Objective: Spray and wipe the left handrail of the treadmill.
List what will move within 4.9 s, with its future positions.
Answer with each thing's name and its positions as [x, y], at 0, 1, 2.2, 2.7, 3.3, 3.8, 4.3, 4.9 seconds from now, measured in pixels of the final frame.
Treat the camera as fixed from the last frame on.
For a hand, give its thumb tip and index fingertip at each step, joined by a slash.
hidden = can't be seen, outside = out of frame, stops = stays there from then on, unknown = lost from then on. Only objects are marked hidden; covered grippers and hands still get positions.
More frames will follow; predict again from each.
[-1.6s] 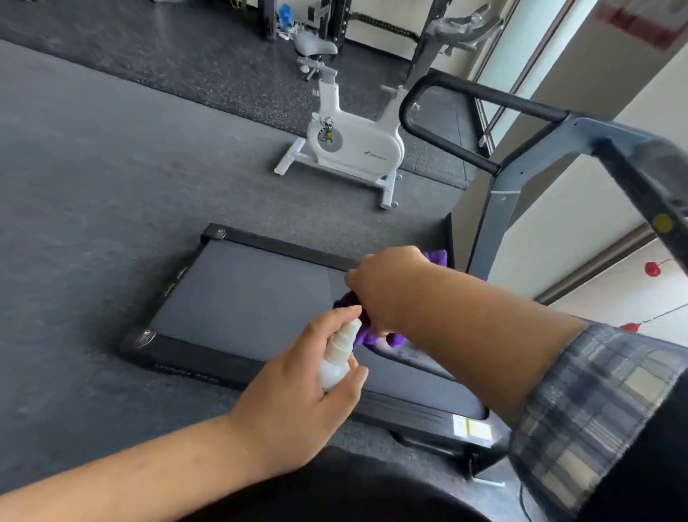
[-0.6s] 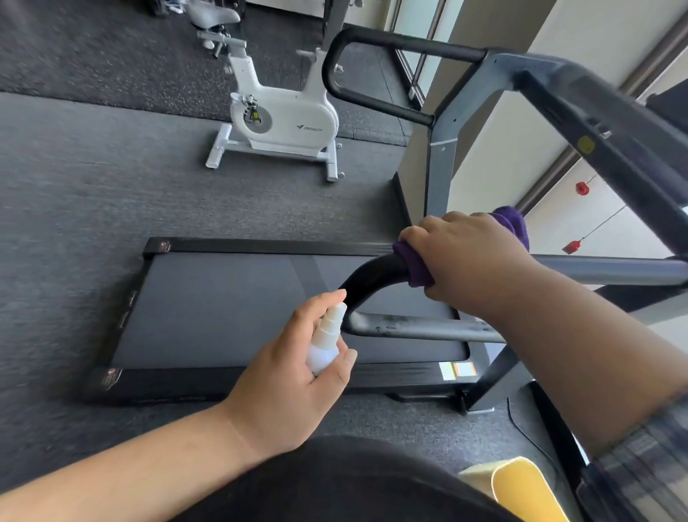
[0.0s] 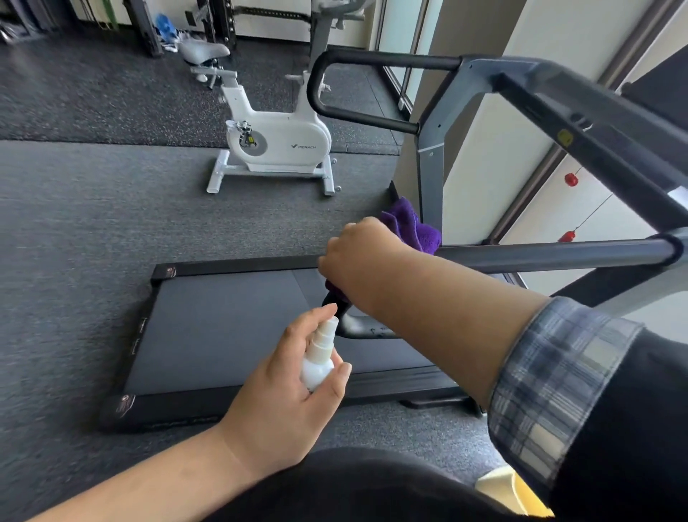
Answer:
small white spray bottle: [318, 358] [410, 348] [591, 338] [522, 337] [352, 370] [312, 387] [379, 390] [450, 376]
purple cloth: [396, 242] [485, 251] [609, 242] [548, 244] [378, 254] [341, 283] [434, 253] [624, 232]
left hand: [348, 371]/[338, 314] [429, 366]/[431, 314] [613, 352]/[593, 302] [540, 347]/[533, 298] [377, 379]/[375, 323] [340, 400]/[333, 340] [402, 414]/[408, 347] [460, 400]/[491, 348]
right hand: [345, 280]/[335, 266] [474, 277]/[464, 237] [605, 274]/[599, 229] [540, 274]/[531, 239] [345, 267]/[340, 261] [327, 302]/[312, 279] [431, 280]/[432, 230] [613, 248]/[617, 222]

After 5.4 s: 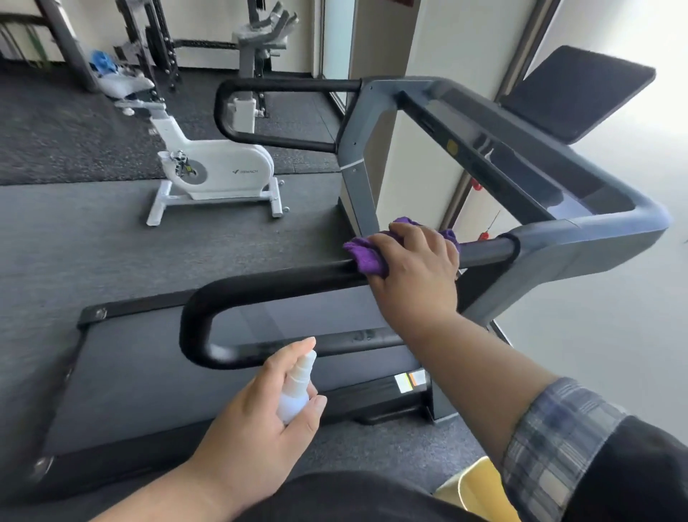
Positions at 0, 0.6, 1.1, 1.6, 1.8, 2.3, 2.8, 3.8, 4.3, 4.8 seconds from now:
small white spray bottle: [296, 390] [125, 448] [97, 460] [264, 397] [312, 374] [358, 352] [368, 352] [162, 400] [118, 406] [119, 418]
purple cloth: [392, 248] [210, 288] [199, 357] [345, 387] [417, 334] [389, 325] [375, 343] [242, 345] [222, 346] [277, 349]
left hand: [322, 410]/[317, 350] [166, 457]/[150, 391] [139, 466]/[125, 400] [285, 420]/[292, 368] [332, 395]/[339, 343] [373, 366]/[374, 320] [386, 360]/[373, 315] [190, 408]/[188, 352] [148, 420]/[150, 364] [150, 437]/[158, 375]
right hand: [369, 267]/[371, 241] [201, 340]/[177, 307] [198, 432]/[153, 403] [352, 354]/[342, 358] [432, 312]/[412, 315] [378, 328]/[380, 309] [379, 353]/[373, 314] [241, 334]/[239, 319] [217, 376]/[224, 360] [271, 374]/[278, 318]

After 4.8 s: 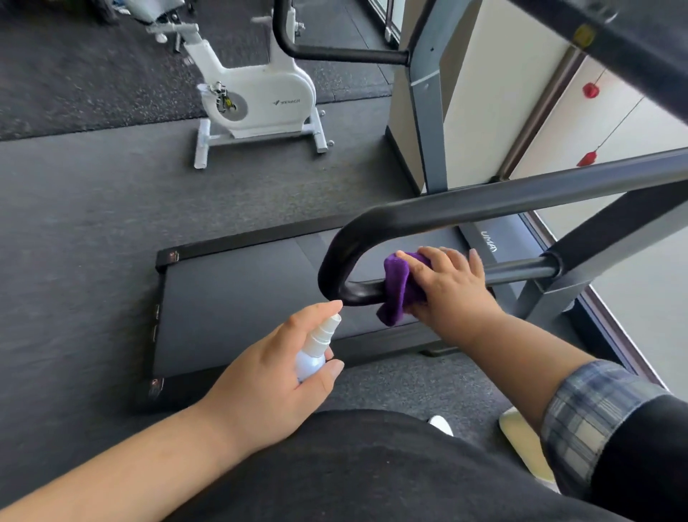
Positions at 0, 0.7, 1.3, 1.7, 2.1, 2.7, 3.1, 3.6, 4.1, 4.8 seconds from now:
small white spray bottle: [313, 352] [390, 340] [491, 302] [501, 297] [545, 282] [482, 315] [387, 352] [350, 362] [407, 343] [404, 292]
purple cloth: [404, 284] [381, 283] [510, 276] [464, 276] [492, 269] [468, 272] [360, 281] [364, 286] [461, 275] [486, 312]
left hand: [342, 370]/[344, 309] [410, 359]/[419, 299] [504, 321]/[516, 267] [512, 316]/[521, 262] [554, 297]/[562, 242] [501, 326]/[490, 273] [411, 366]/[402, 305] [372, 384]/[378, 321] [424, 370]/[434, 308] [413, 299]/[406, 262]
right hand: [400, 309]/[401, 252] [368, 303]/[363, 271] [512, 264]/[505, 256] [444, 279]/[434, 266] [514, 285]/[488, 245] [481, 294]/[458, 258] [359, 296]/[350, 273] [370, 314]/[360, 253] [468, 293]/[455, 244] [496, 317]/[465, 285]

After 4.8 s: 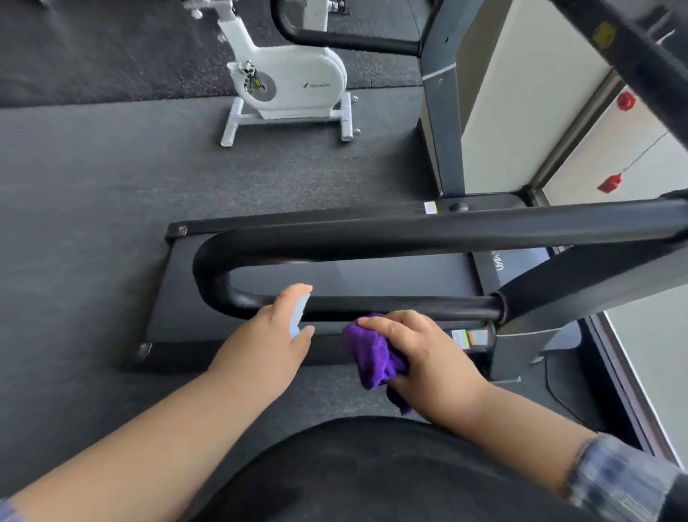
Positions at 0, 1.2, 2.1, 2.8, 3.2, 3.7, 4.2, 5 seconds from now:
small white spray bottle: [297, 317] [417, 322] [321, 387] [300, 391] [241, 399] [213, 401] [246, 382] [175, 378]
purple cloth: [375, 356] [490, 353] [334, 305] [359, 310] [270, 312] [236, 307] [278, 303] [249, 303]
left hand: [307, 326]/[306, 285] [422, 329]/[425, 289] [334, 391]/[329, 347] [317, 397]/[316, 350] [265, 407]/[257, 358] [237, 405]/[232, 355] [266, 394]/[273, 343] [200, 391]/[197, 348]
right hand: [384, 364]/[362, 321] [490, 365]/[476, 313] [325, 331]/[316, 278] [346, 333]/[344, 279] [257, 322]/[254, 277] [213, 315]/[238, 301] [269, 322]/[262, 259] [206, 324]/[256, 260]

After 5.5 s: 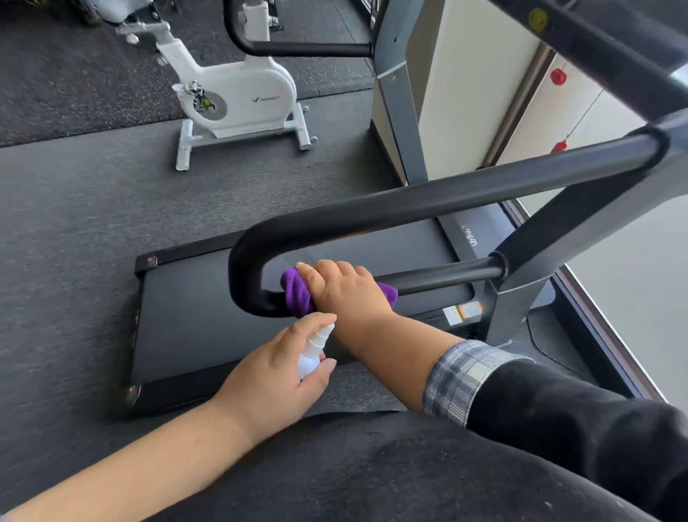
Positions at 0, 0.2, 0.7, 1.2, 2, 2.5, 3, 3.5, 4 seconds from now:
small white spray bottle: [312, 354] [357, 346] [434, 322] [368, 353] [257, 385] [330, 366] [432, 337] [338, 360] [222, 390]
purple cloth: [317, 291] [370, 284] [453, 266] [445, 271] [316, 297] [371, 283] [451, 266] [394, 283] [276, 292]
left hand: [331, 364]/[333, 321] [375, 354]/[379, 310] [451, 330]/[447, 289] [385, 360]/[376, 315] [279, 392]/[271, 342] [349, 376]/[350, 328] [448, 347]/[447, 301] [359, 367]/[351, 322] [248, 399]/[243, 351]
right hand: [320, 306]/[304, 252] [378, 299]/[360, 249] [477, 287]/[448, 235] [421, 290]/[407, 246] [296, 318]/[282, 269] [377, 308]/[348, 256] [478, 296]/[450, 240] [376, 310]/[368, 256] [247, 321]/[270, 279]

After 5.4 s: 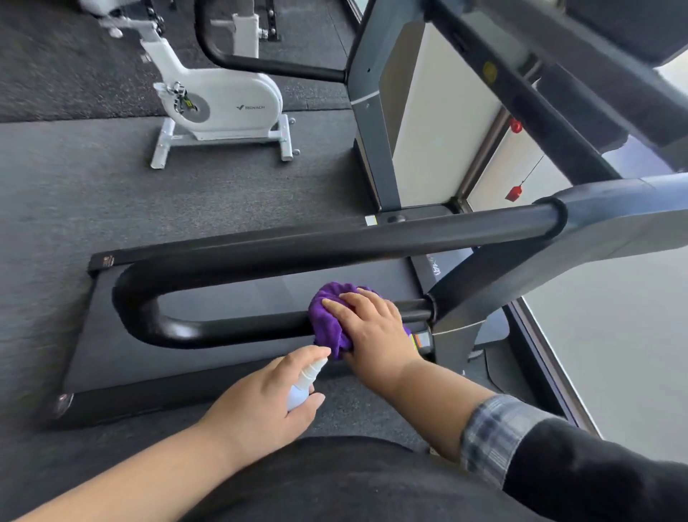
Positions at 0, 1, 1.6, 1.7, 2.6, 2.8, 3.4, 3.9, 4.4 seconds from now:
small white spray bottle: [302, 386] [174, 394] [114, 409] [124, 410] [185, 405] [161, 407] [74, 411] [45, 433] outside
purple cloth: [339, 316] [305, 315] [229, 329] [248, 324] [385, 310] [335, 317] [167, 342] [132, 316] [7, 387]
left hand: [322, 398]/[328, 350] [198, 404]/[196, 354] [135, 428]/[149, 377] [146, 432]/[155, 385] [206, 418]/[211, 369] [183, 420]/[189, 369] [90, 426]/[112, 371] [68, 446]/[80, 392] outside
right hand: [337, 355]/[329, 301] [289, 336]/[292, 292] [236, 367]/[221, 315] [260, 362]/[244, 312] [379, 326]/[385, 288] [323, 341]/[331, 295] [145, 351]/[170, 306] [124, 357]/[107, 326] [27, 395]/outside

